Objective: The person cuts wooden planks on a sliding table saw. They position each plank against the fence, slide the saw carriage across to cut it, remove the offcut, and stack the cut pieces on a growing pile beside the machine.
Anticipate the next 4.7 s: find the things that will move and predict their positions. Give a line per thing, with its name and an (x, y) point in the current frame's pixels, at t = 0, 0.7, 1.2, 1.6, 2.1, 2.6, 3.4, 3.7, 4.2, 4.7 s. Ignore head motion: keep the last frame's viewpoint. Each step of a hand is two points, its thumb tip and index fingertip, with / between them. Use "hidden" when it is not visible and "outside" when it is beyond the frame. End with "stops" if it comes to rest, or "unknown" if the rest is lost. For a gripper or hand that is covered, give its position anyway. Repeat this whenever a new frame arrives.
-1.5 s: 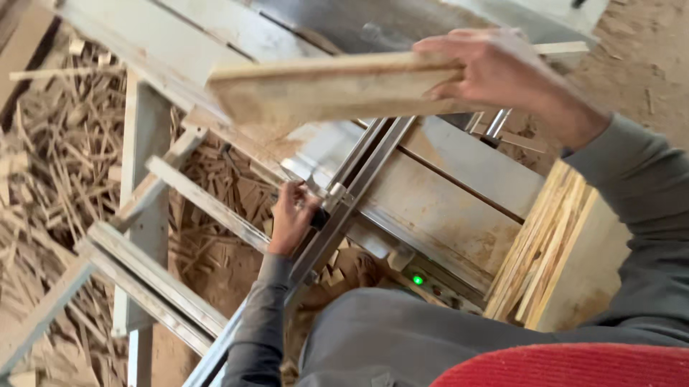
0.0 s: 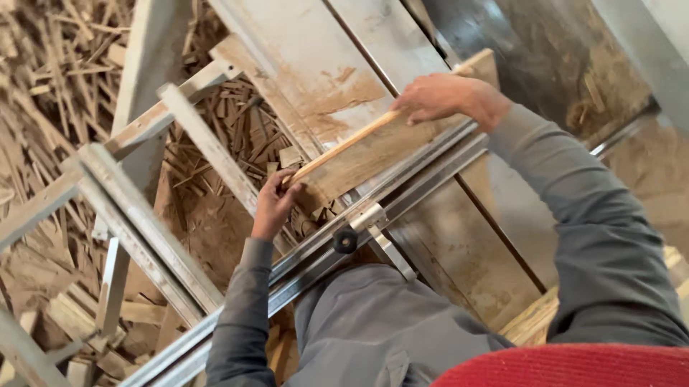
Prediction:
wooden plank with a knot: (388, 140) (403, 141) (421, 137) (427, 135) (425, 131) (419, 120) (424, 120) (425, 118) (425, 124) (424, 125)
metal flip stop: (388, 247) (388, 247) (388, 247) (388, 247) (397, 244) (359, 189) stops
sliding saw carriage with fence: (425, 172) (425, 172) (425, 172) (425, 172) (425, 172) (425, 172) (453, 174) (437, 173) (424, 172) (424, 166)
left hand: (298, 184)/(294, 171) (327, 210)/(324, 180) (338, 205)/(341, 176) (350, 199)/(352, 172) (334, 184)/(349, 169) (369, 132)/(384, 117) (394, 151)/(386, 137) (384, 143)/(381, 136) (378, 146)/(374, 138) (376, 145)/(373, 136)
right hand: (408, 129)/(390, 110) (398, 138)/(403, 119) (418, 136)/(427, 121) (432, 131)/(436, 115) (444, 297)/(430, 282) (358, 151)/(360, 171) (384, 175)/(394, 176) stops

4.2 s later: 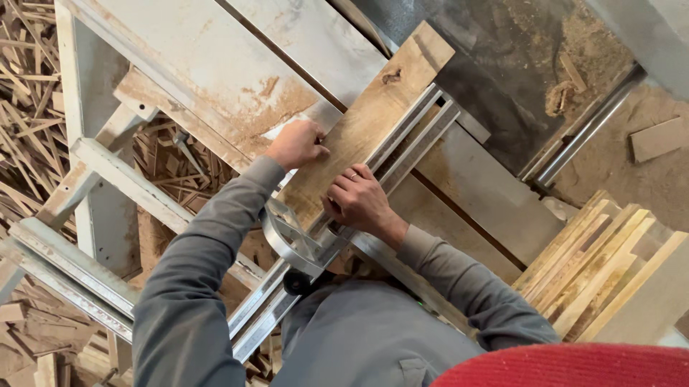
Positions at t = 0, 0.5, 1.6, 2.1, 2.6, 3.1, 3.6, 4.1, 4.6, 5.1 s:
wooden plank with a knot: (364, 127) (364, 129) (352, 141) (349, 143) (348, 148) (352, 148) (351, 145) (351, 145) (351, 145) (365, 136)
small wood offcuts: hidden hidden (428, 48) (428, 48) (428, 48) outside outside (139, 201) (123, 220) hidden
left hand: (326, 154)/(320, 145) (324, 153)/(319, 143) (322, 146)/(314, 139) (321, 149)/(316, 139) (328, 152)/(323, 143) (333, 158)/(328, 146) (344, 91)/(326, 61) (155, 192)/(123, 179) (146, 211)/(115, 214) (314, 145)/(310, 128)
right hand: (324, 196)/(337, 198) (323, 195)/(336, 198) (322, 191)/(333, 193) (322, 202)/(331, 198) (413, 14)/outside (388, 7)/outside (459, 14)/outside (245, 156)/(175, 105) (342, 120)/(337, 90) (413, 74)/(426, 59)

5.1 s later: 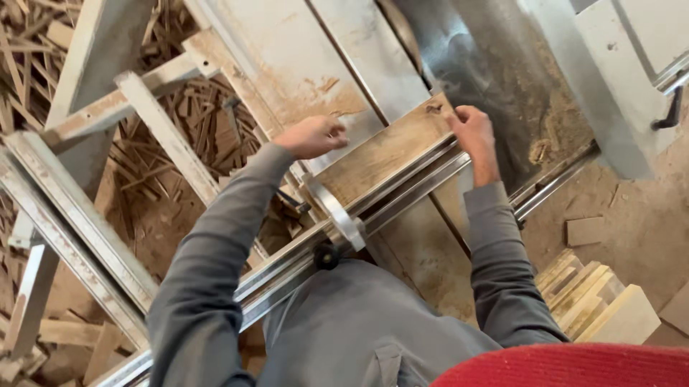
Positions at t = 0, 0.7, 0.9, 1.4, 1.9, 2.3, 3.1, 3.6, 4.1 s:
wooden plank with a knot: (382, 154) (428, 124) (528, 88) (438, 111) (402, 141) (402, 150) (402, 159) (401, 166) (390, 158)
left hand: (350, 143)/(346, 129) (402, 131)/(385, 130) (448, 90)/(444, 102) (380, 129)/(382, 121) (332, 175)/(338, 156) (358, 168)/(353, 154) (358, 176)/(350, 166) (365, 174)/(352, 162) (360, 172)/(347, 159)
right hand: (443, 110)/(454, 102) (525, 86)/(546, 60) (550, 103)/(606, 84) (389, 166)/(398, 146) (464, 110)/(471, 98) (461, 118)/(463, 108) (471, 118)/(467, 121) (471, 114)/(472, 112) (370, 185)/(376, 185)

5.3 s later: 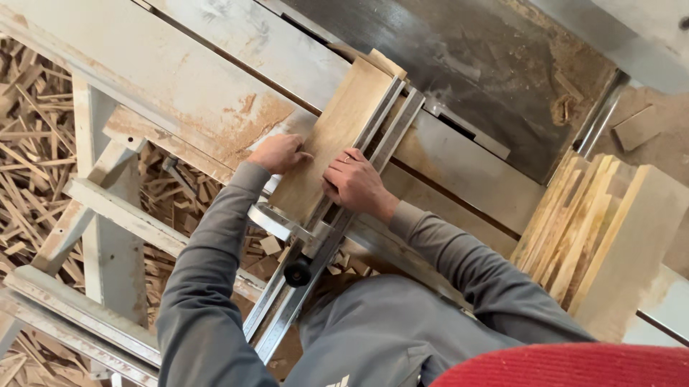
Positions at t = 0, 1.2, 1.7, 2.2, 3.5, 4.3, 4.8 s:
wooden plank with a knot: (332, 145) (351, 146) (367, 108) outside outside stops
sliding saw carriage with fence: (371, 148) (396, 150) (386, 153) (386, 153) (384, 149) (375, 147) (375, 147)
left hand: (314, 158)/(298, 151) (334, 170)/(320, 139) (352, 118)/(357, 110) (564, 287)/(601, 223) (401, 233)/(416, 188) (615, 295)/(575, 288) (567, 212)/(557, 208)
right hand: (322, 182)/(330, 180) (344, 190)/(352, 188) (403, 152)/(417, 130) outside (596, 315)/(688, 295) (651, 333)/outside (627, 317)/outside

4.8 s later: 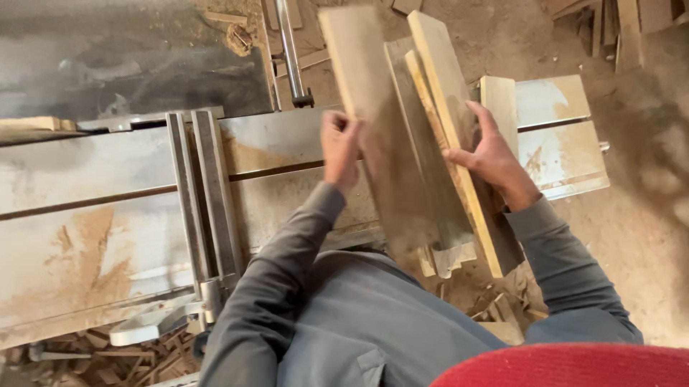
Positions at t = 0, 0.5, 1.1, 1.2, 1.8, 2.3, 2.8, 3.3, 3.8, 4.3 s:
pair of pale wooden planks: (431, 140) (323, 141) (70, 182) (93, 201) (86, 169) (88, 176) (99, 165) (123, 185) (116, 210) (63, 280)
left hand: (362, 117)/(357, 118) (292, 100)/(307, 80) (157, 188)/(135, 140) (158, 201)/(149, 151) outside (67, 266)/(46, 261) (89, 263)/(77, 259) (143, 268)/(131, 267) (170, 285)/(159, 273) (195, 298)/(160, 276)
right hand: (447, 155)/(471, 103) (366, 150)/(381, 76) (218, 163)/(199, 94) (216, 168)/(194, 104) (142, 143)/(115, 152) (154, 175)/(93, 151) (168, 314)/(143, 302) (223, 317)/(196, 310) (212, 323)/(177, 323) (171, 292)/(163, 281)

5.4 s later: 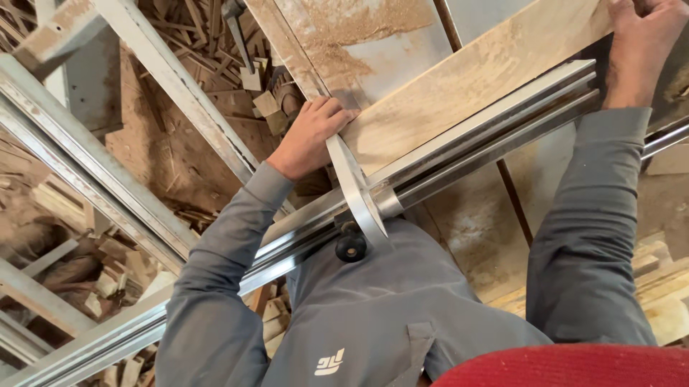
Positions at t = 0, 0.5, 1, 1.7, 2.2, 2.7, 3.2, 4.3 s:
pair of pale wooden planks: (479, 81) (472, 93) (475, 87) (473, 84) (475, 75) (480, 71) (495, 67) (434, 47)
sliding saw carriage with fence: (490, 134) (490, 134) (490, 134) (490, 134) (490, 134) (490, 134) (490, 135) (470, 97)
left hand: (346, 145)/(355, 115) (337, 152)/(352, 119) (343, 150)/(353, 116) (339, 144)/(352, 116) (339, 148)/(355, 113) (373, 101)/(360, 104) (482, 67)/(481, 58) (405, 53)/(391, 27)

